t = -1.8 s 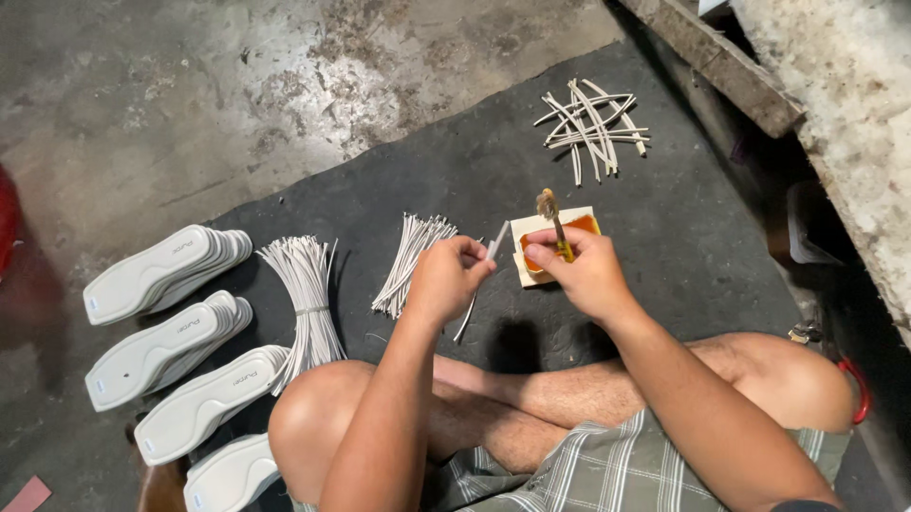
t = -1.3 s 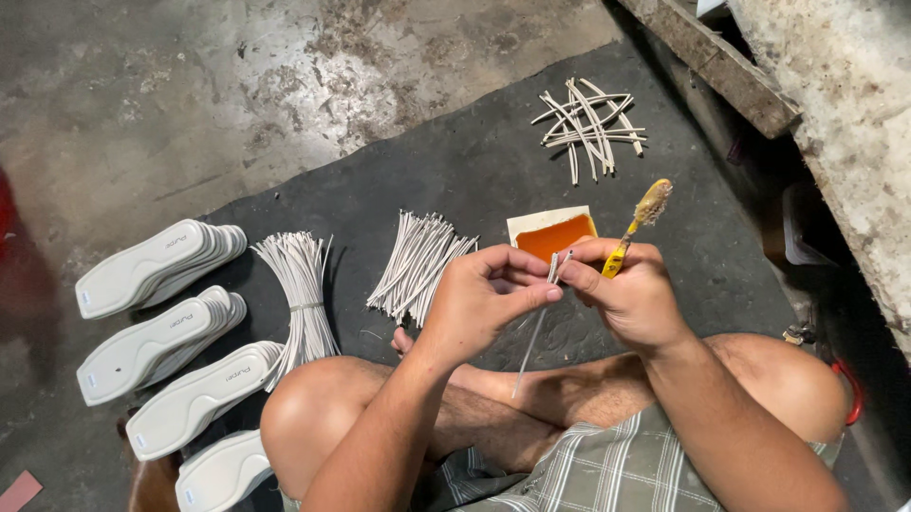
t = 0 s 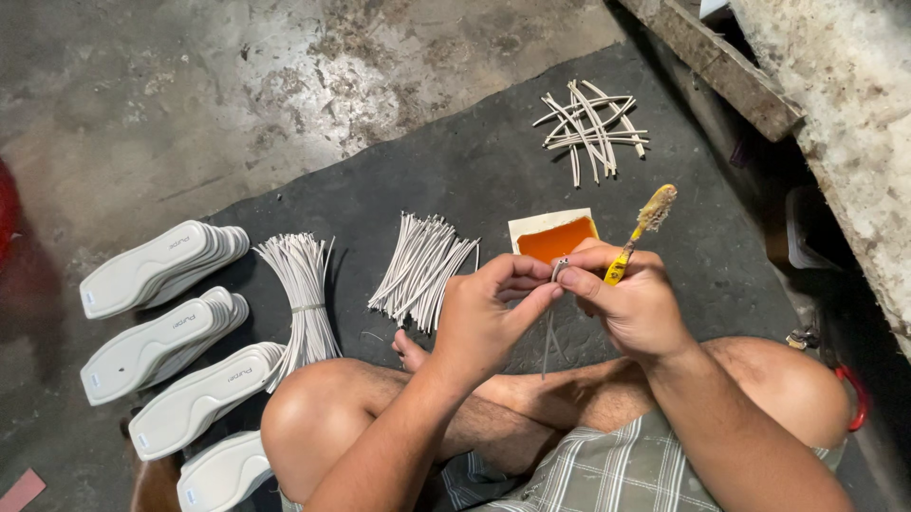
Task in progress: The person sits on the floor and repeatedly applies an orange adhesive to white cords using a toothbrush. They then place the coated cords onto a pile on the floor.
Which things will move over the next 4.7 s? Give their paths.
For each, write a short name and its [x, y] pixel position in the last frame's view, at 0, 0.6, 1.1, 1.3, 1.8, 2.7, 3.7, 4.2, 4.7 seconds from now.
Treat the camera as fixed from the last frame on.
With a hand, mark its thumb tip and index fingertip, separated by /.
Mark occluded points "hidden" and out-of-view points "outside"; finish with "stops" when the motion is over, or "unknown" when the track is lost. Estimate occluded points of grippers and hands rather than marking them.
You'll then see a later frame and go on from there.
yellow toothbrush: [622, 259] [618, 267] [636, 284] [639, 302] [596, 269] [561, 305] [564, 291] [601, 269] [594, 272]
pair of white cords: [551, 317] [496, 311] [495, 326] [496, 327] [511, 338] [512, 272] [506, 265] [517, 245] [526, 316]
left hand: [556, 290]/[545, 273] [509, 275]/[509, 263] [502, 280]/[499, 256] [507, 277]/[494, 249] [526, 284]/[502, 251] [496, 233]/[463, 240] [483, 230]/[461, 242] [544, 303]/[525, 297] [546, 300]/[541, 288]
right hand: [572, 275]/[564, 268] [600, 265]/[600, 250] [617, 280]/[616, 268] [618, 292]/[616, 282] [594, 275]/[590, 263] [533, 315]/[528, 321] [539, 303]/[529, 309] [565, 279]/[563, 283] [562, 291]/[559, 288]

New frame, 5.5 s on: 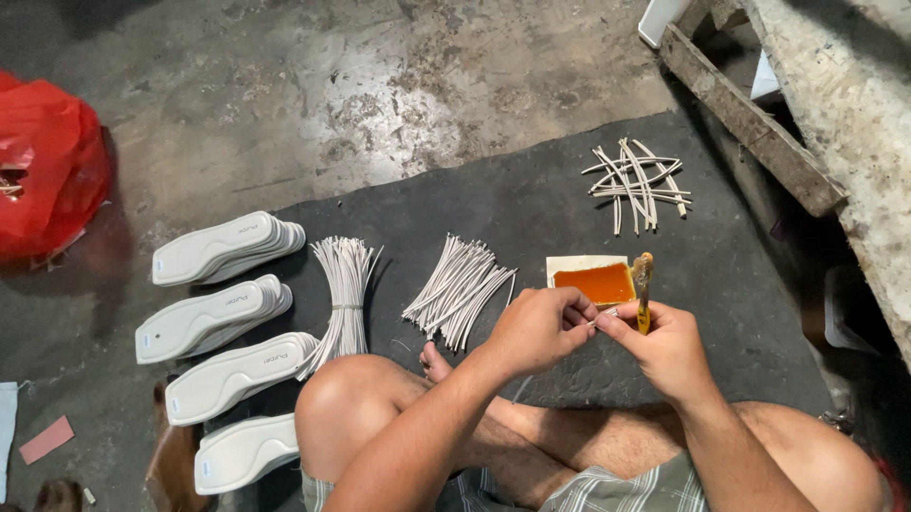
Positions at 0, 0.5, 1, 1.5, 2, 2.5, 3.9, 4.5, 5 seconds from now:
yellow toothbrush: [643, 310] [664, 291] [646, 297] [639, 305] [649, 246] [680, 163] [634, 298] [638, 302] [639, 307]
pair of white cords: [567, 338] [549, 336] [547, 341] [577, 334] [622, 256] [673, 187] hidden hidden hidden
pair of white cords: hidden hidden hidden hidden hidden [498, 304] [568, 335] [567, 343] [566, 350]
left hand: [591, 328]/[588, 316] [569, 299]/[570, 286] [571, 300]/[573, 285] [584, 293]/[579, 280] [571, 284]/[550, 255] [502, 298]/[497, 291] [586, 328]/[578, 314] stops
right hand: [606, 321]/[605, 319] [652, 293]/[655, 275] [642, 299]/[643, 284] [606, 310]/[614, 280] [623, 261]/[646, 230] [671, 181]/[709, 150] [603, 300]/[599, 293] [606, 305]/[599, 297] [609, 308]/[603, 298]

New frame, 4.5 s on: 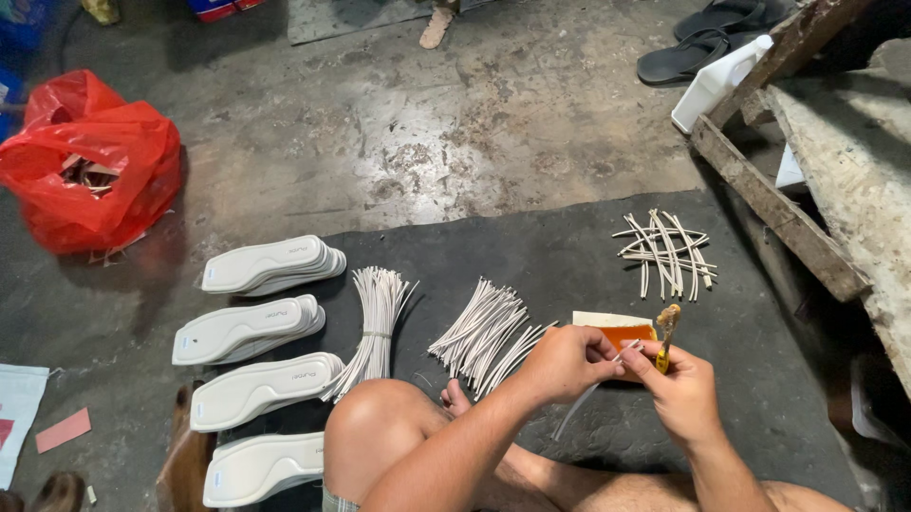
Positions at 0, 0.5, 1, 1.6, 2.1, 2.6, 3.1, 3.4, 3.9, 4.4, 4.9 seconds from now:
yellow toothbrush: [663, 356] [664, 361] [667, 359] [678, 352] [679, 352] [685, 354] [689, 353] [693, 351] [688, 352] stops
pair of white cords: [591, 387] [589, 394] [586, 385] [594, 395] [600, 401] [604, 404] [610, 406] [610, 399] [610, 388] [609, 383] [594, 382]
left hand: [620, 372]/[607, 364] [619, 376]/[607, 364] [619, 367]/[608, 356] [623, 361]/[614, 357] [624, 369]/[619, 363] [624, 371]/[624, 368] [622, 367]/[626, 366] [624, 364]/[628, 367] [622, 362]/[627, 363] [630, 367]/[632, 378] [628, 365]/[627, 350]
right hand: [632, 354]/[625, 346] [634, 358]/[628, 349] [636, 357]/[631, 345] [648, 349]/[637, 338] [644, 354]/[639, 343] [642, 358]/[639, 344] [649, 354]/[642, 343] [655, 355]/[646, 345] [651, 355]/[642, 341] [650, 360]/[643, 344] [646, 355]/[641, 351]

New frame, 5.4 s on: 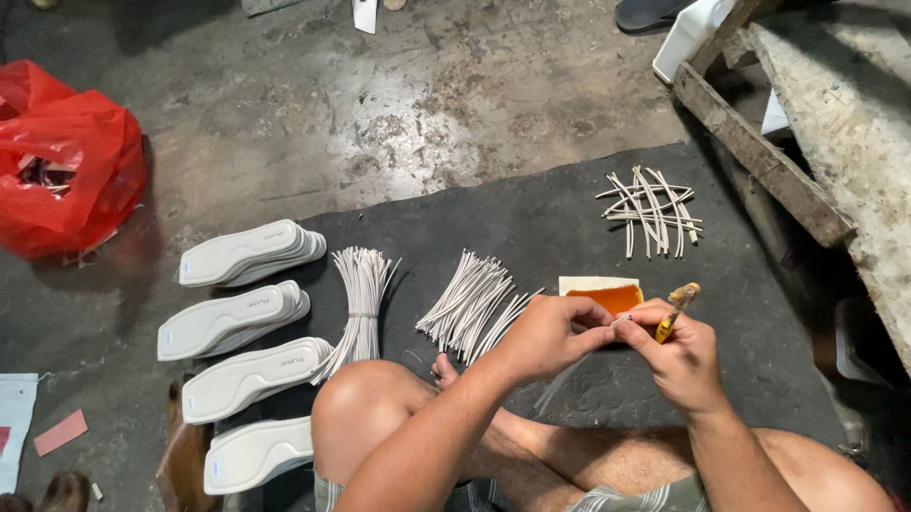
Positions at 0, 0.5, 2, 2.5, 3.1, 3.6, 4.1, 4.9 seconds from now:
yellow toothbrush: [666, 326] [655, 322] [626, 346] [635, 321] [643, 330] [653, 311] [662, 309] [667, 237]
pair of white cords: [576, 364] [561, 356] [576, 330] [581, 267] [573, 361] [563, 362] [574, 356] [656, 236]
left hand: [611, 336]/[605, 324] [585, 309]/[584, 308] [577, 282]/[576, 278] [583, 296]/[577, 299] [602, 338]/[599, 323] [585, 312]/[586, 303] [590, 314]/[590, 305] [518, 314]/[510, 300]
right hand: [623, 328]/[620, 325] [642, 319]/[642, 307] [593, 345]/[589, 335] [604, 326]/[599, 327] [612, 329]/[612, 330] [648, 313]/[646, 294] [635, 310]/[643, 289] [658, 248]/[670, 196]

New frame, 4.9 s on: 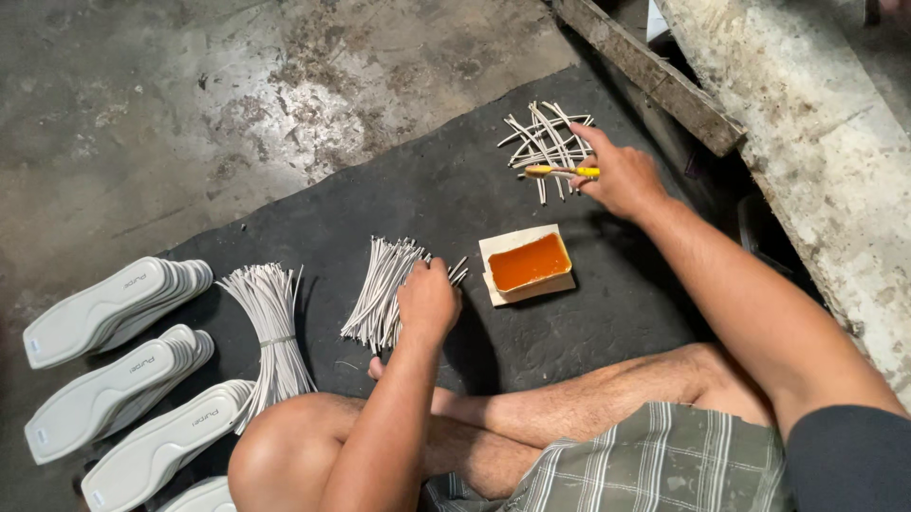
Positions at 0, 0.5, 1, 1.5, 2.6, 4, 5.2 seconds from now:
yellow toothbrush: [581, 172] [567, 156] [555, 275] [554, 271] [601, 289] [604, 292] [539, 318]
pair of white cords: hidden [438, 290] [435, 293] [447, 300] [522, 355] [465, 330] [491, 291]
left hand: [450, 287]/[438, 274] [436, 289]/[435, 279] [433, 285]/[435, 271] [451, 282]/[451, 283] [532, 325]/[529, 305] [477, 285]/[473, 272] [473, 258]/[467, 250]
right hand: [574, 185]/[575, 127] [556, 162]/[562, 116] [529, 269]/[532, 257] [530, 271]/[535, 256] [552, 303]/[546, 296] [583, 287]/[578, 278] [511, 325]/[504, 329]

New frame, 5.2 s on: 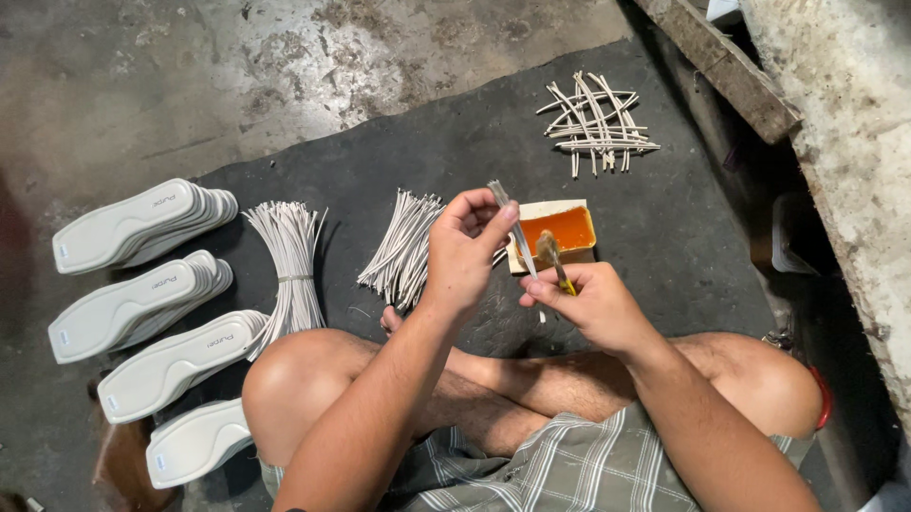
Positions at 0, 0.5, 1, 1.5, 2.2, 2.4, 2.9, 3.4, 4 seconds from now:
yellow toothbrush: [564, 280] [569, 262] [578, 266] [566, 269] [587, 263] [588, 263] [593, 241] [614, 240] [603, 184]
pair of white cords: [521, 247] [507, 231] [497, 234] [500, 225] [502, 282] [515, 298] [505, 306] [518, 299] [583, 196]
left hand: [510, 210]/[504, 203] [479, 194]/[473, 187] [468, 189]/[463, 179] [478, 182]/[470, 173] [543, 283]/[544, 276] [552, 283]/[552, 269] [525, 245]/[526, 240] [530, 245]/[531, 241] [526, 257]/[515, 236]
right hand: [536, 283]/[527, 289] [543, 279]/[530, 283] [555, 283]/[534, 283] [539, 278]/[529, 276] [568, 286]/[568, 291] [564, 271]/[564, 274] [592, 246]/[586, 231] [585, 236]/[589, 215] [585, 201]/[594, 162]

